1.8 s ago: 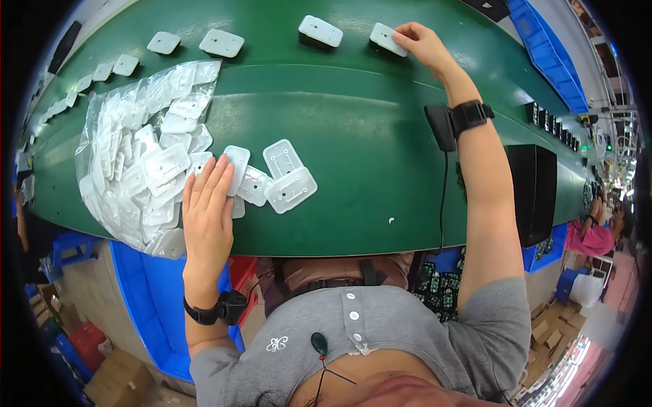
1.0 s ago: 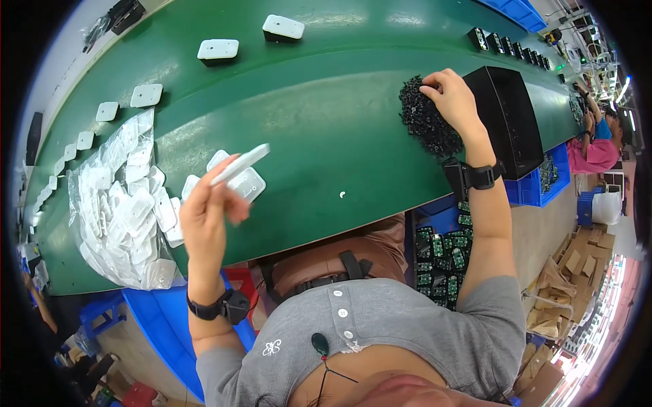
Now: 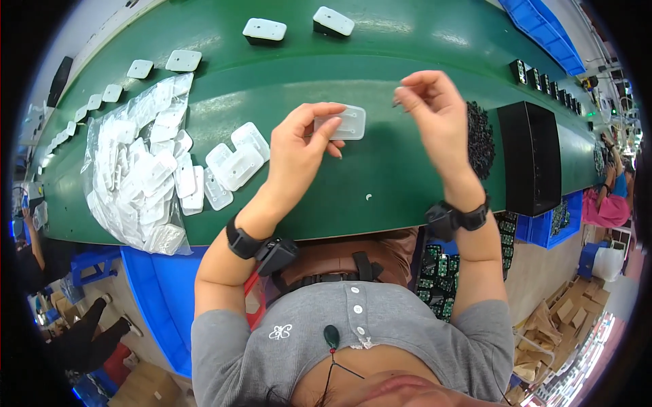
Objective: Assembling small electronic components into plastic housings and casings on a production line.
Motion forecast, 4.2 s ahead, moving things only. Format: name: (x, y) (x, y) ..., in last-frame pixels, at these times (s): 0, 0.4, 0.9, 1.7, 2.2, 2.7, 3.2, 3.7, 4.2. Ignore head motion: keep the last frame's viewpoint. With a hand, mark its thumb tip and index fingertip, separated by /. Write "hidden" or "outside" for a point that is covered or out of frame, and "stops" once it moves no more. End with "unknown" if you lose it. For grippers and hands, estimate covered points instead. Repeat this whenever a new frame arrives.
translucent white plastic cover: (341, 123) (333, 126) (331, 124) (337, 109) (334, 111) (330, 122) (294, 117) (295, 134) (322, 141)
left hand: (338, 120)/(343, 110) (336, 123)/(331, 118) (329, 123)/(334, 118) (327, 124)/(328, 113) (326, 120)/(327, 118) (313, 124)/(321, 119) (293, 105)/(297, 103) (312, 131)/(297, 102) (327, 160)/(337, 126)
right hand: (402, 91)/(406, 83) (346, 109)/(349, 102) (342, 126)/(343, 120) (343, 119)/(348, 119) (336, 123)/(348, 124) (336, 123)/(349, 111) (444, 152)/(464, 144) (466, 202)/(473, 213) (492, 241)/(493, 229)

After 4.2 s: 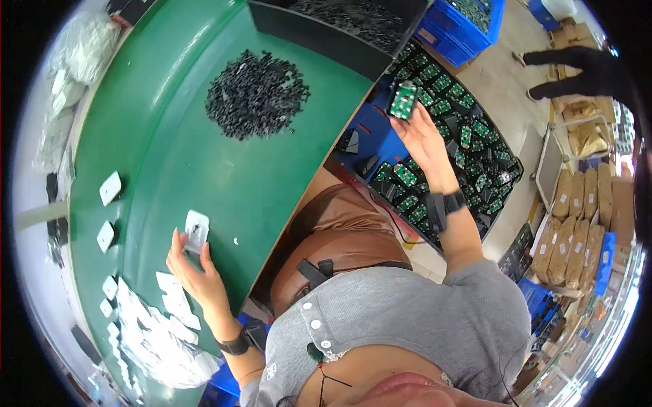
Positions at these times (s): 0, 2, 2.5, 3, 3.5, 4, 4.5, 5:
translucent white plastic cover: (196, 231) (130, 164) (136, 130) (121, 157) stops
translucent white plastic cover: hidden hidden (180, 293) (189, 268) (216, 232) (205, 179) (210, 236) (201, 221)
black housing with circuit board: (402, 101) (141, 127) (147, 126) hidden hidden hidden hidden hidden
left hand: (203, 246)/(175, 231) (183, 276)/(158, 276) (191, 295)/(171, 293) (196, 274)/(180, 260) (218, 238)/(205, 225) (217, 188)/(210, 180) (220, 243)/(207, 229) (207, 234)/(206, 229)
right hand: (412, 111)/(402, 98) (136, 142)/(132, 134) (137, 102)/(140, 93) (230, 129)/(227, 119) (210, 132)/(214, 130) (213, 174)/(214, 174) (233, 229)/(234, 227) (214, 225)/(218, 221)

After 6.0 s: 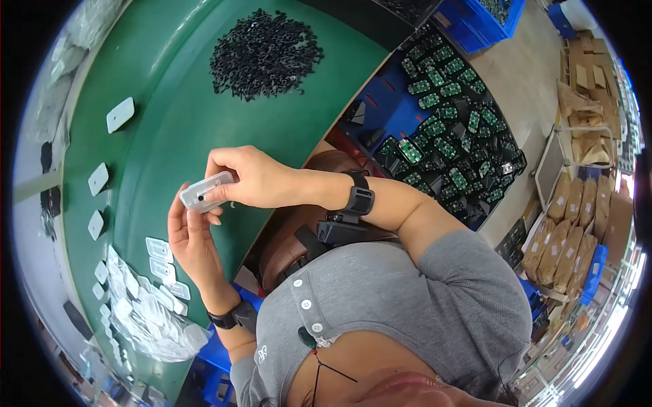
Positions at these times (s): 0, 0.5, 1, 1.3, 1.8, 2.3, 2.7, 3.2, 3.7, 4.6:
translucent white plastic cover: (207, 190) (184, 186) (180, 183) (196, 192) (185, 216) (174, 242) stops
black housing with circuit board: hidden hidden (385, 102) (266, 136) (202, 193) (206, 150) (210, 162) (214, 160) (215, 164) (210, 174)
left hand: (190, 204)/(189, 190) (160, 180)/(162, 174) (196, 194)/(168, 179) (211, 201)/(194, 174) (197, 216)/(187, 187) (194, 212)/(169, 190) (219, 180)/(192, 164) (210, 185)/(192, 181) (211, 183)/(187, 177) (194, 191)/(189, 188)
right hand: (210, 202)/(218, 183) (362, 108)/(379, 98) (381, 110)/(391, 89) (289, 141)/(259, 113) (217, 185)/(191, 183) (214, 146)/(200, 129) (215, 155)/(204, 136) (226, 138)/(213, 135) (228, 144)/(217, 142) (223, 150)/(212, 151)

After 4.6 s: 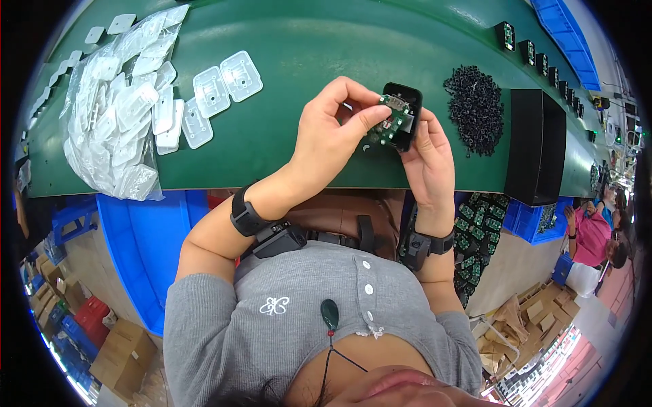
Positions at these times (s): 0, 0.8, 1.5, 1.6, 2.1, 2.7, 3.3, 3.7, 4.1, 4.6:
translucent white plastic cover: (361, 119) (361, 119) (361, 119) (361, 119) hidden hidden outside outside outside outside
translucent white plastic cover: (241, 75) (241, 75) (241, 75) (241, 75) (241, 75) (241, 75) (245, 79) (249, 69) (238, 55) (279, 67)
black housing with circuit board: (399, 116) (392, 119) (395, 99) (401, 97) (371, 110) (384, 102) outside outside hidden hidden
left hand: (385, 108)/(375, 96) (391, 111)/(385, 98) (385, 88)/(393, 60) (376, 89)/(388, 64) (331, 111)/(359, 90) (363, 110)/(363, 84) (259, 95)/(234, 55) (253, 93)/(239, 52) (252, 73)/(237, 48) (271, 76)/(286, 49)
right hand: (426, 121)/(410, 106) (398, 128)/(401, 101) (419, 114)/(412, 90) (418, 110)/(417, 86) (390, 127)/(377, 105) (398, 100)/(392, 78) outside outside (525, 46)/(522, 41) (465, 129)/(472, 126)

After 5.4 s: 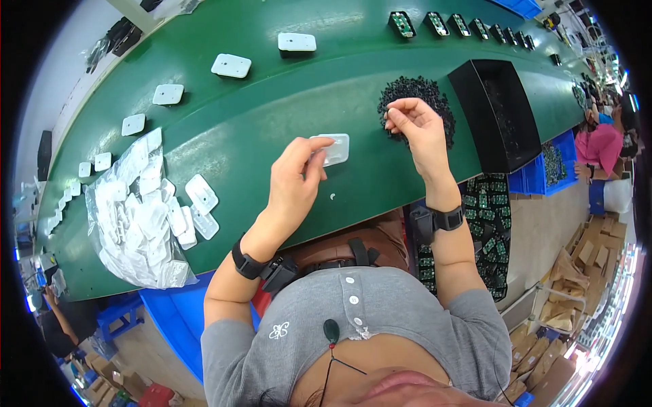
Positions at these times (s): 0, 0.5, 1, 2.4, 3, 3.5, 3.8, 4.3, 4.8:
translucent white plastic cover: (329, 150) (343, 101) (334, 94) (326, 129) (309, 128) (316, 121) (311, 126) (322, 116) (333, 107)
black housing with circuit board: (401, 25) (401, 25) (401, 25) (401, 25) (389, 23) (358, 112) (346, 114) (310, 124) (317, 98)
left hand: (321, 152)/(328, 142) (346, 114)/(351, 100) (330, 108)/(336, 93) (304, 120)/(309, 118) (310, 107)/(311, 104) (305, 137)/(302, 105) (292, 133)/(299, 104) (283, 146)/(298, 115) (309, 119)/(302, 103)
right hand: (392, 110)/(391, 105) (358, 105)/(361, 98) (348, 101)/(346, 105) (323, 128)/(337, 122) (381, 15)/(392, 5) (354, 120)/(362, 94) (355, 126)/(350, 103) (325, 134)/(307, 115) (324, 104)/(320, 84)

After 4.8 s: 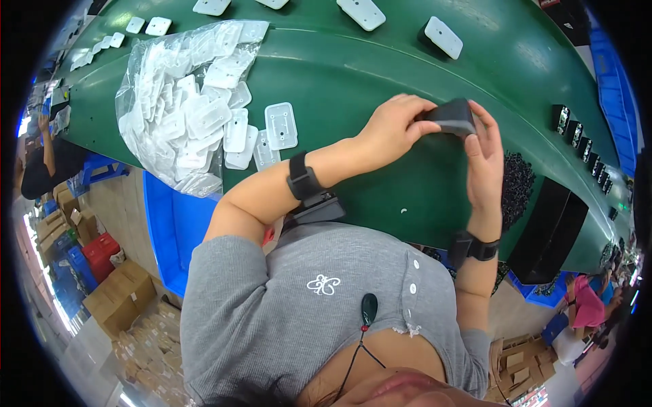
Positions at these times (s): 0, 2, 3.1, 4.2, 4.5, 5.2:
translucent white plastic cover: (453, 127) (483, 51) stops
translucent white plastic cover: (280, 125) (451, 152) (447, 151) (444, 160) (410, 125) (403, 118)
black housing with circuit board: (560, 119) (560, 119) (560, 119) (560, 119) (560, 119) (473, 164)
left hand: (434, 129)/(437, 109) (430, 144)/(440, 137) (424, 149)/(430, 142) (422, 145)/(424, 146) (399, 94)/(401, 97) (382, 131)/(394, 99)
right hand: (457, 132)/(464, 106) (483, 156)/(483, 163) (449, 159)/(454, 160) (433, 159)/(443, 159) (501, 98)/(524, 101) (443, 150)/(466, 137)

